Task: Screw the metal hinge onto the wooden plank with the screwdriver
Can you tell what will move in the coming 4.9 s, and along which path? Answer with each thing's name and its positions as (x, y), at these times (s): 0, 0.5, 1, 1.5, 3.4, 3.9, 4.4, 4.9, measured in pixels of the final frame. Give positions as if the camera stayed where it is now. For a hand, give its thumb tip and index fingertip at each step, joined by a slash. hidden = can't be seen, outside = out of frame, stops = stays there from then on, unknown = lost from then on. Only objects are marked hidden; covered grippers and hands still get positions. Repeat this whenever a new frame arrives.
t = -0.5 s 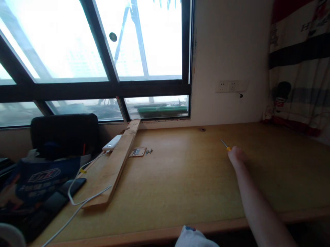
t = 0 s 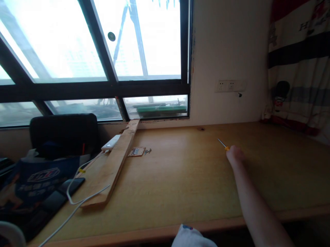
right hand: (228, 150)/(231, 151) (215, 145)/(217, 142) (199, 151)/(198, 148) (195, 153)/(194, 150) (215, 150)/(217, 150) (215, 151)/(218, 151) (214, 149)/(216, 149) (198, 152)/(198, 150)

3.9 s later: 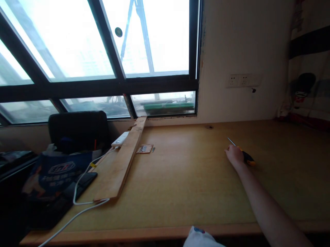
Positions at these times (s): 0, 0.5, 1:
right hand: (225, 150)/(228, 150) (224, 148)/(227, 148) (207, 151)/(207, 149)

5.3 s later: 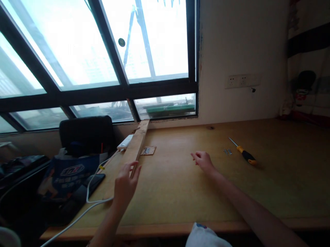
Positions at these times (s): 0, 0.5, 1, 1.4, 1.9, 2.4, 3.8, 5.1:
long wooden plank: (133, 152) (130, 156) (126, 159) (133, 155) (174, 153) (184, 154) (185, 153) (188, 149)

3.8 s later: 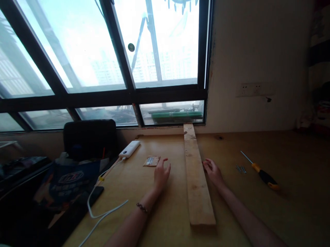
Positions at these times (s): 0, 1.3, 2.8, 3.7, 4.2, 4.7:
small wooden block: (152, 161) (152, 161) (188, 168) (183, 172) (179, 154) (183, 155)
metal hinge: (150, 161) (150, 161) (185, 162) (198, 176) (205, 169) (194, 150)
left hand: (170, 164)/(169, 160) (181, 172)/(178, 162) (189, 179)/(183, 164) (185, 174)/(187, 173) (183, 155)/(181, 155) (188, 157)/(187, 157)
right hand: (204, 162)/(204, 160) (211, 164)/(213, 161) (197, 170)/(195, 164) (196, 173)/(196, 173) (204, 165)/(210, 163) (193, 152)/(193, 147)

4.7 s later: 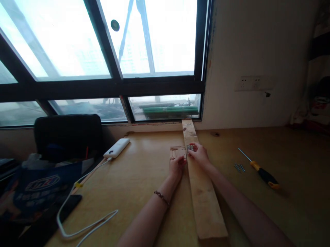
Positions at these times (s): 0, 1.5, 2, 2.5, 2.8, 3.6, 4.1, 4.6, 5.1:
metal hinge: (190, 148) (185, 150) stops
single metal screw: hidden hidden hidden hidden hidden hidden (198, 148) (186, 149) (186, 149)
right hand: (189, 150)/(189, 145) (187, 154)/(183, 152) (187, 154)/(182, 152) (187, 154)/(183, 151) (217, 158)/(212, 157) (237, 167)/(235, 168) (198, 147)/(198, 146) (185, 147)/(185, 146) (185, 148)/(185, 148)

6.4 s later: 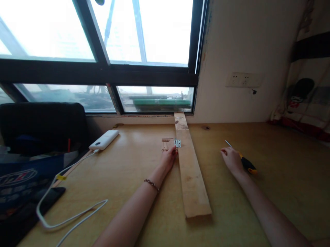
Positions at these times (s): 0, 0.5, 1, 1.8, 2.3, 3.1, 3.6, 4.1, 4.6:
yellow and black screwdriver: (244, 161) (244, 161) (244, 161) (244, 161) (244, 161) (244, 161) (244, 161) (243, 158) (180, 108)
left hand: (176, 146)/(175, 145) (176, 146)/(175, 146) (176, 146)/(175, 146) (177, 146)/(175, 145) (176, 146)/(175, 145) (171, 144)/(171, 146) (230, 168)/(237, 164) (244, 159)/(243, 161) (187, 108)/(184, 108)
right hand: (221, 149)/(220, 149) (223, 154)/(222, 155) (216, 152)/(215, 153) (179, 139)/(179, 138) (178, 140)/(178, 136) (175, 150)/(176, 136) stops

